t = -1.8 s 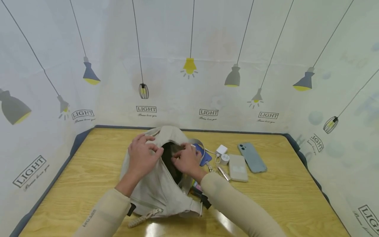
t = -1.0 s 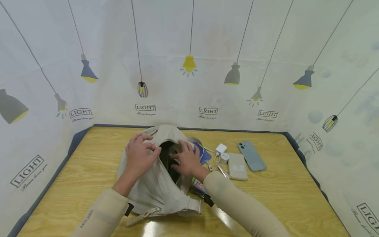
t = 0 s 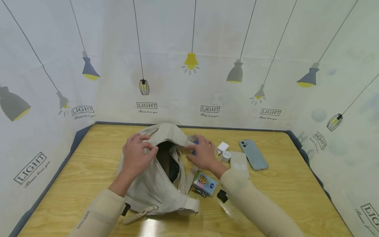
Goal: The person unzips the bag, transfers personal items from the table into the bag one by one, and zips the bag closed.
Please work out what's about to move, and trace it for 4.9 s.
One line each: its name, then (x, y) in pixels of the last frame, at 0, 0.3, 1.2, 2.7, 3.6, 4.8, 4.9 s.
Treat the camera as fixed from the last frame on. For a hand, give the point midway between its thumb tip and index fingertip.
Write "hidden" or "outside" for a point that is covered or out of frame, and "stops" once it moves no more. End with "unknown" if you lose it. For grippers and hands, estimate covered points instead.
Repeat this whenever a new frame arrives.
light blue smartphone: (254, 154) (254, 154) (252, 154) (253, 153) (253, 153) (261, 147) (261, 147)
right hand: (187, 150) (209, 145) (247, 145) (253, 159) (254, 158) (263, 150) (264, 149)

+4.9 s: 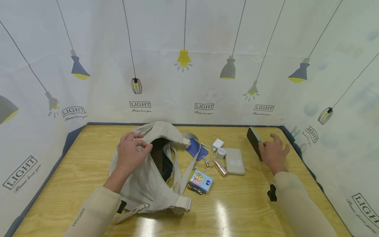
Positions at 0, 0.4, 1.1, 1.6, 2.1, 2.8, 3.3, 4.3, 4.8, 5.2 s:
light blue smartphone: (255, 143) (255, 142) (255, 143) (248, 139) (221, 137) (189, 154) (175, 155) (166, 156) (164, 154) (163, 154)
right hand: (258, 145) (260, 142) (259, 146) (253, 140) (229, 136) (198, 149) (184, 149) (175, 153) (174, 152) (171, 150)

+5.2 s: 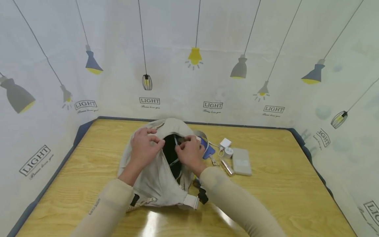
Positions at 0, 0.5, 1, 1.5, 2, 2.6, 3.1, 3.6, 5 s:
light blue smartphone: (171, 151) (170, 151) (168, 154) (168, 157) stops
left hand: (164, 142) (165, 143) (164, 143) (163, 143) (162, 142) (158, 144) stops
right hand: (178, 148) (177, 152) (174, 155) (175, 158) (188, 149) (217, 140) (233, 141) (242, 148) (243, 152)

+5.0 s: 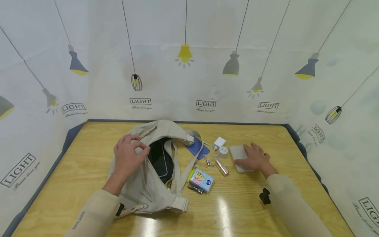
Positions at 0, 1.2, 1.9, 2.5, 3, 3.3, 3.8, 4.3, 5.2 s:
white rectangular power bank: (241, 159) (239, 156) (237, 146) (199, 145) (177, 155) (168, 154) (165, 159) (167, 158) (164, 164)
right hand: (238, 151) (241, 150) (240, 143) (204, 141) (182, 149) (174, 149) (172, 154) (174, 152) (171, 159)

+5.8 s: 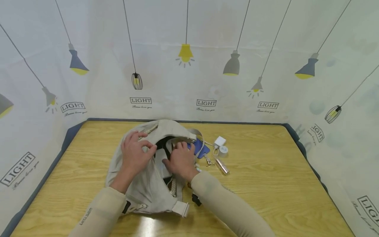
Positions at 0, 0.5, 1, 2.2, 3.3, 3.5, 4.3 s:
beige shoulder bag: (148, 170) (147, 170) (148, 169) (157, 156) (167, 164) (168, 164) (165, 156)
left hand: (156, 147) (155, 147) (149, 145) (137, 122) (166, 132) (170, 134) (179, 162)
right hand: (170, 161) (174, 160) (172, 157) (175, 143) (180, 177) (185, 173) (187, 155)

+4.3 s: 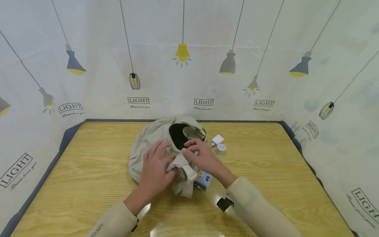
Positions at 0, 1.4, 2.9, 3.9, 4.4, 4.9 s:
left hand: (177, 160) (178, 167) (181, 170) (183, 165) (183, 169) (178, 171)
right hand: (185, 153) (190, 155) (188, 161) (190, 161) (192, 163) (191, 156)

